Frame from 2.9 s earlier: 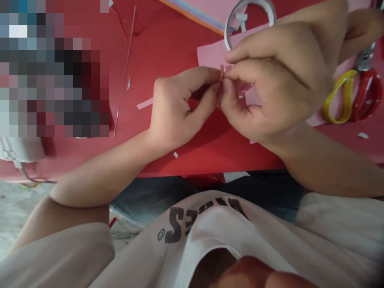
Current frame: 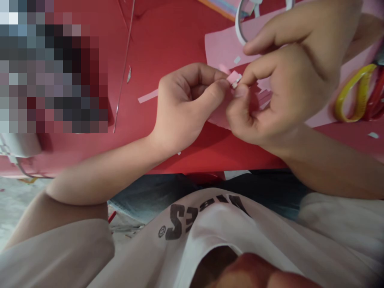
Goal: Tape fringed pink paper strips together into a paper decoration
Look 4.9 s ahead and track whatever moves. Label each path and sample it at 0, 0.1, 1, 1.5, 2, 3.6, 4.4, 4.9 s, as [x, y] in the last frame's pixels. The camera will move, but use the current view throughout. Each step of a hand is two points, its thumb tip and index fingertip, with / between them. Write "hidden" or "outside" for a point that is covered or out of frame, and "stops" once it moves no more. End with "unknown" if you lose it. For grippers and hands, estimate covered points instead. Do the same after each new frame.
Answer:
fringed pink paper piece: [218, 114] [218, 114] [218, 114] [218, 114] [218, 114] [218, 114] [213, 86] [226, 82]
narrow pink paper strip: [233, 77] [233, 77] [251, 38] [243, 66] [243, 61] hidden [264, 1] outside
left hand: [250, 89]/[227, 89] [249, 86]/[226, 89] [220, 78]/[227, 52] [235, 76]/[238, 86] [240, 68]/[241, 80] [247, 64]/[216, 69] [204, 97]/[195, 65] [240, 75]/[218, 72]
right hand: [241, 88]/[246, 83] [241, 86]/[244, 82] [288, 32]/[268, 46] [239, 85]/[247, 76] [253, 60]/[247, 67] unknown

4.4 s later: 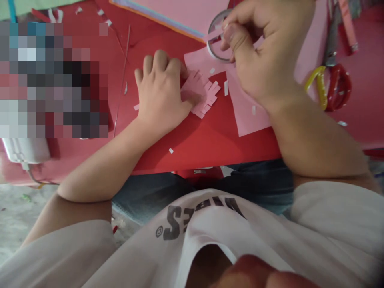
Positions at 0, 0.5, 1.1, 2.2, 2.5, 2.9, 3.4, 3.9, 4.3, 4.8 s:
fringed pink paper piece: [198, 93] [200, 88] [198, 89] [194, 97] [193, 97] [194, 99] [195, 98] [192, 100] [193, 92] [198, 89]
narrow pink paper strip: [216, 34] [216, 33] [208, 34] [212, 36] [211, 36] [205, 40] [208, 39] [203, 42] [201, 35] [208, 35]
left hand: [193, 103]/[181, 78] [209, 82]/[196, 81] [202, 67]/[199, 74] [191, 83]/[201, 81] [191, 82]/[200, 81] [197, 84]/[200, 82] [201, 82]/[201, 83] [195, 92]/[199, 89] [196, 80]/[196, 74] [201, 68]/[199, 69]
right hand: [229, 29]/[218, 41] [214, 51]/[212, 60] [210, 72]/[206, 48] [204, 78]/[204, 63] [202, 77]/[204, 61] [202, 79]/[210, 51] [194, 89]/[231, 65] [194, 100]/[205, 72] [198, 91]/[202, 45] [203, 89]/[208, 44]

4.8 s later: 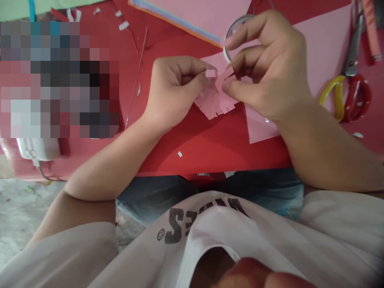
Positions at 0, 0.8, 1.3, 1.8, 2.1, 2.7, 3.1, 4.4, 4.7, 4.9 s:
fringed pink paper piece: [215, 94] [218, 91] [222, 83] [227, 96] [228, 98] [223, 102] [221, 105] [215, 102] stops
narrow pink paper strip: [230, 41] [238, 37] [233, 33] [240, 60] [232, 70] [239, 75] [234, 77] [225, 85] [226, 85] [232, 85]
left hand: [222, 75]/[217, 75] [216, 79]/[212, 77] [217, 68]/[214, 65] [224, 82]/[221, 79] [222, 83]/[222, 86] [227, 86]/[224, 90] [228, 88]/[223, 93] [226, 90]/[222, 88] [227, 92]/[223, 86] [228, 91]/[225, 87]
right hand: [218, 95]/[230, 50] [248, 41]/[243, 28] [238, 37]/[239, 37] [244, 53]/[240, 56] [240, 64]/[233, 66] [241, 77]/[225, 76] [237, 82]/[222, 81] [240, 90]/[245, 87] [234, 91]/[239, 89] [230, 92]/[238, 87]

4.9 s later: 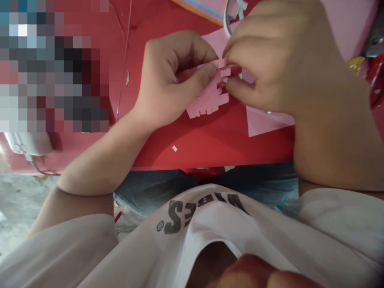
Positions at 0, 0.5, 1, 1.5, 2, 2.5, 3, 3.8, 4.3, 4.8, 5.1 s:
fringed pink paper piece: [208, 93] [211, 81] [210, 81] [209, 80] [205, 75] [205, 72] [204, 67] [202, 68] [206, 75] [218, 91] [267, 185]
narrow pink paper strip: [230, 70] [228, 62] [222, 60] [211, 44] [218, 35] [218, 47] [221, 41] [222, 44] [218, 45] [230, 70] [297, 174]
left hand: [222, 76]/[219, 71] [217, 62]/[217, 60] [213, 64]/[214, 59] [216, 60]/[209, 63] [208, 52]/[208, 51] [200, 51]/[205, 58] [204, 60]/[209, 58] [207, 50]/[208, 37] [215, 64]/[211, 47] [231, 87]/[215, 72] [288, 188]/[256, 160]
right hand: [228, 79]/[237, 72] [233, 67]/[223, 59] [233, 61]/[225, 55] [230, 64]/[225, 66] [236, 58]/[225, 65] [237, 58]/[232, 67] [234, 59]/[227, 70] [229, 63]/[225, 65] [233, 63]/[226, 56] unknown

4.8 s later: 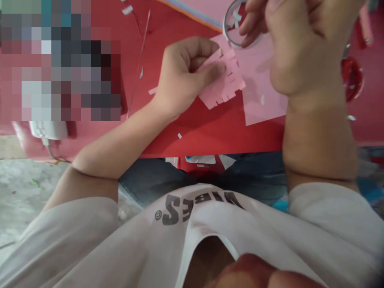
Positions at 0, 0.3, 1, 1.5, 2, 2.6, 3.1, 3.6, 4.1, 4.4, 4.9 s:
fringed pink paper piece: [221, 80] [263, 145] [340, 265] [287, 201] [295, 194] [283, 192] [280, 184] [267, 189] [269, 197] [269, 201] [271, 204]
narrow pink paper strip: [230, 61] [285, 129] [371, 257] [303, 178] [312, 178] [300, 180] [298, 173] [283, 176] [282, 185] [275, 190] [291, 196]
left hand: [231, 74]/[218, 64] [277, 137]/[253, 126] unknown

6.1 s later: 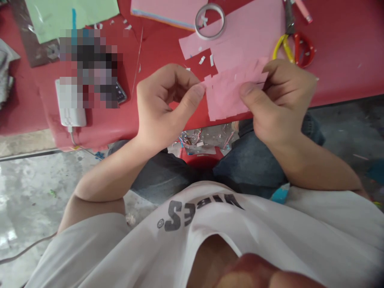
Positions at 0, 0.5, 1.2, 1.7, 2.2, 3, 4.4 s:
fringed pink paper piece: [233, 93] [230, 95] [228, 98] [229, 96] [227, 104] [223, 116] [216, 123]
left hand: [207, 92]/[200, 93] [216, 97]/[204, 97] [216, 114]/[201, 101] [217, 123]/[202, 84] [220, 106]/[206, 107] [225, 121]/[211, 113] [227, 116]/[213, 114]
right hand: [239, 86]/[242, 86] [234, 91]/[241, 92] [233, 94]/[238, 92] [235, 92]/[240, 92] [240, 104]/[248, 62] [231, 108]/[229, 95] [226, 110]/[224, 108]

